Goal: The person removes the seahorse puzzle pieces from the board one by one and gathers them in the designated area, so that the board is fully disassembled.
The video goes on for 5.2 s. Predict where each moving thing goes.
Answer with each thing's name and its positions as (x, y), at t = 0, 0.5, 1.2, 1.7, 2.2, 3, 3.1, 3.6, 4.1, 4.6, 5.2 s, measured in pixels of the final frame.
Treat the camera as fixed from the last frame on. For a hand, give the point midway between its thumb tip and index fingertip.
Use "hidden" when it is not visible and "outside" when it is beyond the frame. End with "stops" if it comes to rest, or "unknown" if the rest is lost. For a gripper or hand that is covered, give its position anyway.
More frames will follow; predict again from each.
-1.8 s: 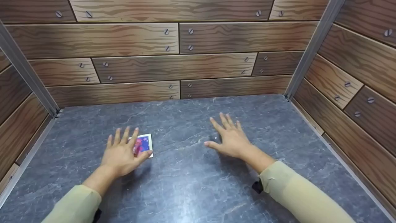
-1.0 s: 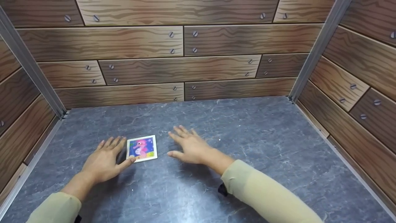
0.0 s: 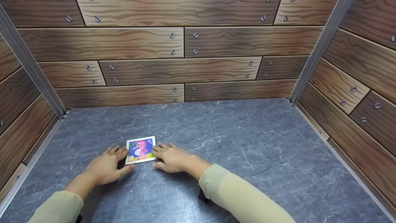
seahorse puzzle board with white frame: (141, 150) (142, 150) (152, 153) (160, 155) (170, 157) (181, 161) (182, 162) (191, 166) (198, 170) (201, 171) (202, 173)
blue and green puzzle piece: (132, 144) (133, 145) (143, 147) (151, 148) (160, 150) (172, 155) (173, 156) (181, 159) (188, 162) (191, 164) (191, 165)
pink seahorse head puzzle piece: (140, 144) (142, 144) (151, 147) (160, 148) (168, 150) (180, 154) (181, 155) (189, 159) (196, 162) (199, 163) (199, 164)
left hand: (140, 159) (142, 161) (151, 164) (159, 166) (168, 169) (179, 174) (181, 175) (188, 179) (194, 183) (198, 185) (199, 184)

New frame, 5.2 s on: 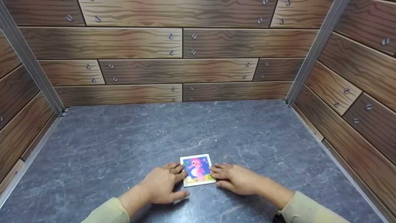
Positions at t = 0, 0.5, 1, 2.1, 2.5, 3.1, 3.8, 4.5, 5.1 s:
right hand: (217, 180) (217, 179) (205, 163) (194, 162) stops

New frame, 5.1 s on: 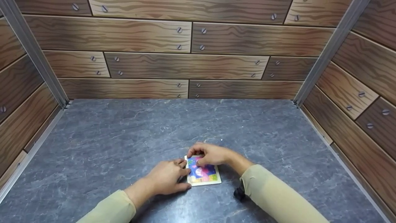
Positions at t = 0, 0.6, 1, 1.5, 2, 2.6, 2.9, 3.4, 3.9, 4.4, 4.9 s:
blue and green puzzle piece: (192, 161) (192, 161) (192, 161) (192, 161) (191, 160) (191, 160) (191, 160) (191, 160) (191, 158) (194, 152) (208, 145)
right hand: (199, 163) (199, 163) (199, 161) (199, 162) (198, 163) (197, 163) (197, 163) (197, 163) (197, 159) (202, 153) (215, 146)

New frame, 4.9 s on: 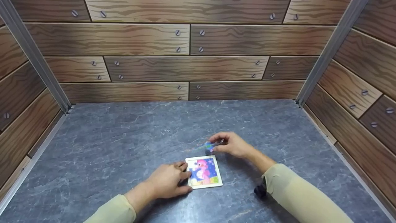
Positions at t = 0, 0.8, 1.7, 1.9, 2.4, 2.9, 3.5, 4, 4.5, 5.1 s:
blue and green puzzle piece: (209, 147) (223, 145) stops
right hand: (216, 148) (229, 145) (231, 147) (231, 147) (231, 147) (231, 147) (223, 147) (211, 156) (206, 160) (203, 164)

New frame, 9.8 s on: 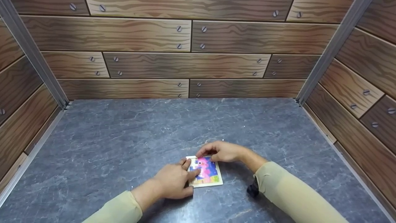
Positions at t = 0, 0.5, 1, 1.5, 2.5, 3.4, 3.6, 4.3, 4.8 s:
pink seahorse head puzzle piece: (202, 162) (202, 162) (202, 161) (202, 161) (203, 161) (217, 144) (223, 143) (235, 142) (238, 143)
right hand: (210, 160) (209, 161) (207, 162) (207, 162) (207, 162) (223, 146) (229, 144) (241, 143) (243, 144)

